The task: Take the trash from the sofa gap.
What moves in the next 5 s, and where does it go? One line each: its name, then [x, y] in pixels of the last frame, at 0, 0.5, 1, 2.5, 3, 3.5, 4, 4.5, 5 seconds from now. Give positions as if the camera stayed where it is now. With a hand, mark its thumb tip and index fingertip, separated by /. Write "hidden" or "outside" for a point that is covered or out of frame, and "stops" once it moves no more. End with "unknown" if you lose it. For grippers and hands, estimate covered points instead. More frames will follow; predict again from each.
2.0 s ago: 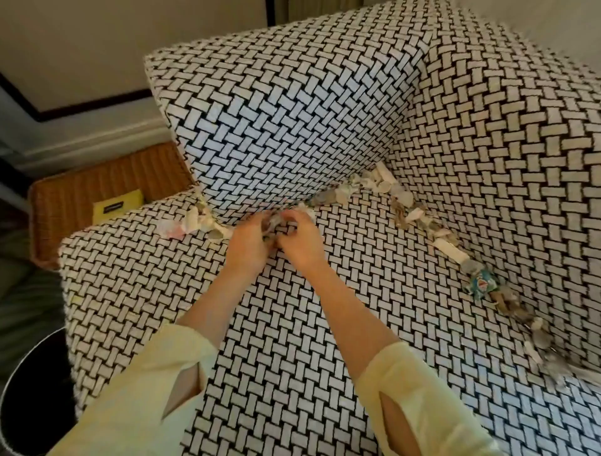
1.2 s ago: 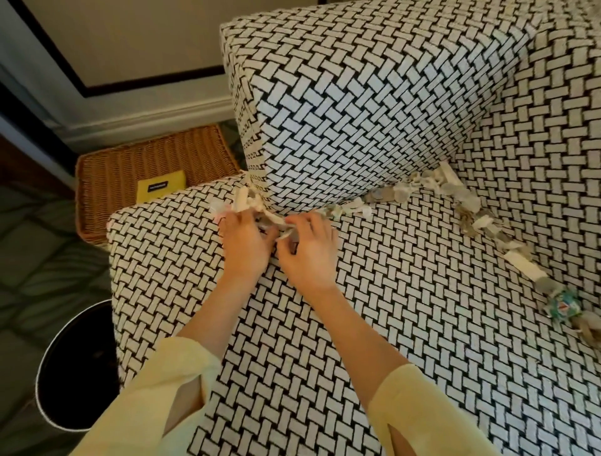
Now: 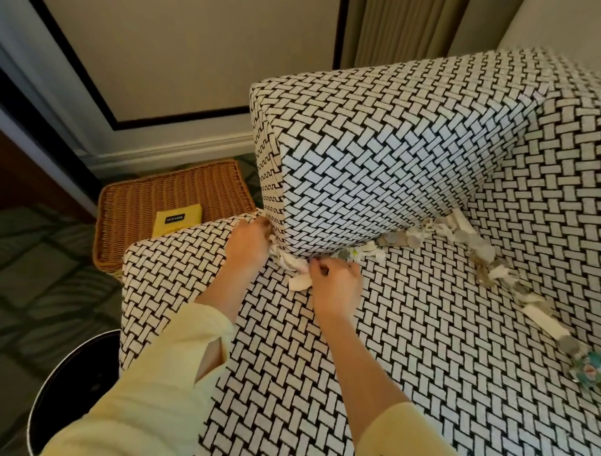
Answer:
yellow zip pouch: [177, 220] [177, 220] [177, 220] [177, 220] [177, 220] [177, 220] [177, 217] [203, 192] [245, 209]
small handful of silver coins: hidden hidden hidden [235, 246] [217, 234] [213, 231] [207, 216] [200, 198] hidden
left hand: [268, 233]/[266, 220] [268, 240]/[268, 232] [271, 233]/[278, 240] [218, 232]/[243, 215] [195, 200]/[202, 195] [163, 228]/[178, 219] [181, 232]/[186, 230] [186, 205]/[201, 194] [230, 214]/[253, 197]
right hand: [315, 257]/[317, 260] [315, 257]/[324, 252] [326, 253]/[325, 252] [258, 240]/[237, 237] [209, 224]/[204, 220] [210, 224]/[199, 223] [207, 222]/[192, 222] [192, 196]/[182, 186] [244, 217]/[234, 217]

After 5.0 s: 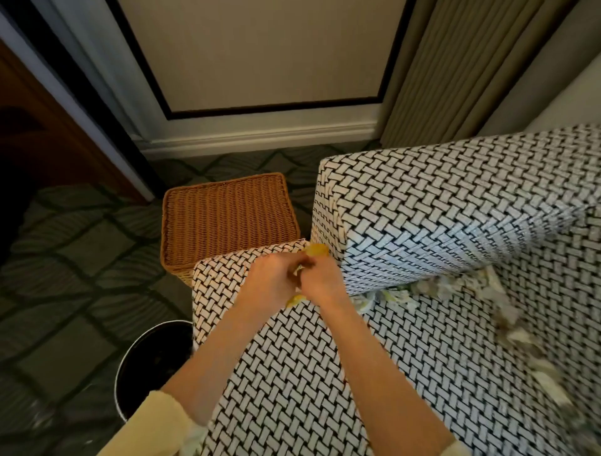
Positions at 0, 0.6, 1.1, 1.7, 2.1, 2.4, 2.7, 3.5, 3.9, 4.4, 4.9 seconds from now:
yellow zip pouch: [306, 268] [295, 311] [301, 325] [330, 334] [361, 354] [372, 357] [375, 351] [312, 328] [261, 307] [272, 290] [267, 287]
left hand: [293, 269]/[312, 254] [286, 313]/[290, 287] [299, 323]/[308, 300] [346, 316]/[354, 299] [372, 338]/[385, 315] [384, 350]/[389, 319] [377, 346]/[376, 311] [305, 321]/[307, 305] [255, 293]/[254, 280] [268, 274]/[276, 273] [258, 285]/[270, 279]
right hand: [303, 271]/[293, 267] [377, 326]/[364, 313] [384, 320]/[384, 304] [376, 292]/[384, 288] [393, 303]/[385, 309] [395, 323]/[392, 336] [394, 332]/[393, 350] [317, 343]/[314, 310] [290, 295]/[288, 262] [301, 275]/[299, 250] [293, 270]/[305, 238]

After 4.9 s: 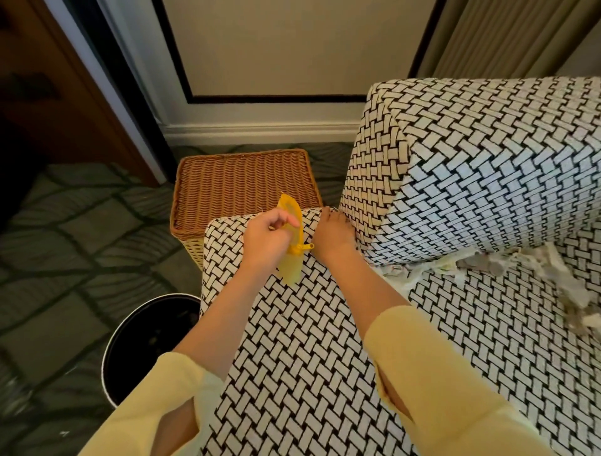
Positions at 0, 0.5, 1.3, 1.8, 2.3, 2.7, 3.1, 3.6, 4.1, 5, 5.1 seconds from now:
yellow zip pouch: [292, 242] [303, 243] [290, 257] [300, 257] stops
bunch of crumpled tissue strips: [394, 275] [395, 284] [424, 287] [432, 285] [431, 279] [424, 284] [418, 285] [423, 275] [420, 270] [393, 270] [389, 263]
left hand: [282, 239]/[299, 226] [293, 240]/[313, 228] [334, 267]/[334, 255] [366, 263]/[353, 245] [359, 255]/[352, 243] [369, 262]/[351, 242] [357, 277]/[360, 254] [391, 313]/[380, 265] [389, 300]/[376, 261] [393, 266]/[409, 269] [400, 261]/[413, 271]
right hand: [318, 236]/[332, 202] [326, 270]/[338, 246] [363, 288]/[357, 261] [361, 295]/[361, 271] [360, 267]/[365, 268] [367, 262]/[366, 269] [381, 267]/[375, 270] [428, 270]/[423, 272] [426, 277]/[446, 262] [398, 280]/[400, 270] [397, 276]/[395, 270]

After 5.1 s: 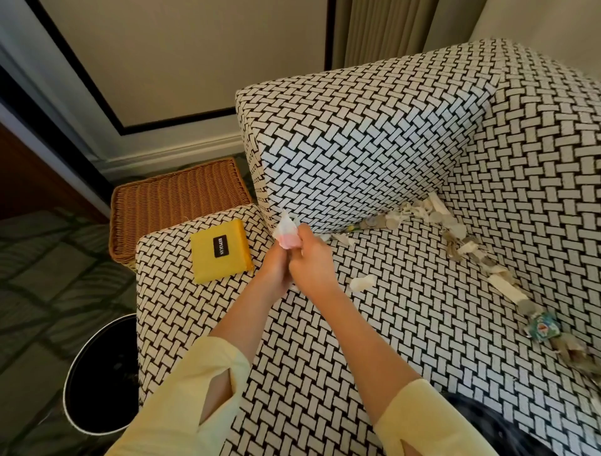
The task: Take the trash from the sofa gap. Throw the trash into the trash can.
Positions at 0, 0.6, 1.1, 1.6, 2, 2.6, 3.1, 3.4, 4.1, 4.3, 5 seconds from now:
bunch of crumpled tissue strips: [288, 237] [305, 237] [306, 255] [269, 270] [178, 280] [106, 351] [112, 371] [109, 372] [121, 382] stops
left hand: [299, 233]/[312, 240] [293, 241]/[308, 253] [310, 237]/[318, 244] [269, 245]/[276, 251] [154, 254]/[174, 265] [84, 334]/[105, 339] [70, 361]/[96, 368] [78, 359]/[90, 367] [191, 243]/[202, 235] [250, 238]/[266, 238] [324, 247]/[326, 236]
right hand: [296, 246]/[292, 242] [307, 239]/[306, 246] [305, 230]/[298, 232] [267, 249]/[257, 260] [180, 262]/[157, 265] [101, 333]/[111, 344] [101, 343]/[109, 349] [108, 341]/[119, 346] [211, 243]/[191, 239] [287, 240]/[271, 237] [346, 235]/[345, 242]

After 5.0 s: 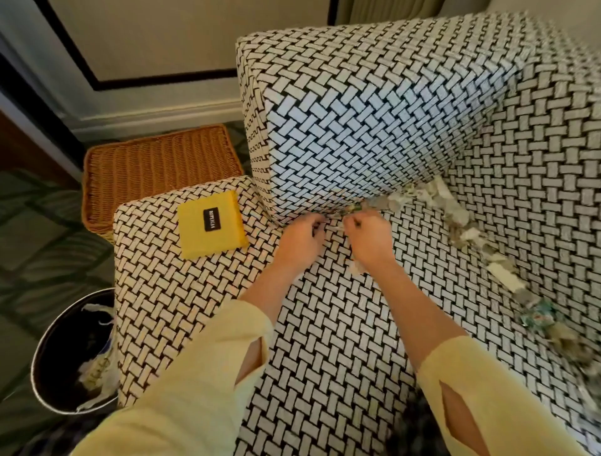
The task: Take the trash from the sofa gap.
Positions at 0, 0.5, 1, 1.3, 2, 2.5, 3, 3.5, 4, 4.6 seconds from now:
yellow zip pouch: [211, 225] [211, 225] [211, 225] [211, 225] [211, 225] [211, 225] [211, 225] [211, 225] [214, 217] [235, 219]
few silver coins: hidden hidden hidden [361, 209] [409, 234] [378, 210] [393, 220] [289, 228] [268, 227] hidden
left hand: [324, 226]/[326, 214] [340, 214]/[334, 216] [341, 213]/[348, 206] [351, 222]/[351, 205] [379, 214]/[382, 192] [366, 210]/[373, 201] [339, 218]/[339, 207] [293, 213]/[292, 208] [250, 228]/[193, 200] [241, 225]/[211, 198]
right hand: [349, 215]/[345, 222] [351, 205]/[351, 210] [355, 211]/[352, 202] [371, 198]/[360, 208] [405, 213]/[409, 223] [392, 208]/[391, 206] [399, 210]/[390, 219] [290, 212]/[279, 210] [264, 213]/[253, 211] [250, 195]/[240, 205]

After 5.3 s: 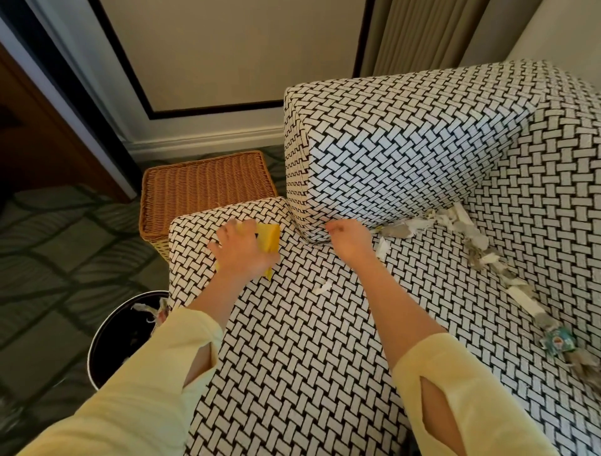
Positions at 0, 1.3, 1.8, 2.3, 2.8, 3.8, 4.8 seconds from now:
white paper scraps: hidden [380, 273] [372, 240] [349, 247] hidden hidden hidden
left hand: [279, 253]/[255, 220] [335, 288]/[334, 273] [341, 241]/[350, 242] [351, 229]/[366, 238] [349, 229]/[348, 242] [344, 227]/[347, 237] [364, 231]/[365, 235]
right hand: [339, 231]/[325, 223] [376, 285]/[366, 246] [361, 245]/[360, 236] [362, 246]/[360, 226] [361, 239]/[374, 228] [377, 231]/[375, 228] [374, 226]/[379, 229]

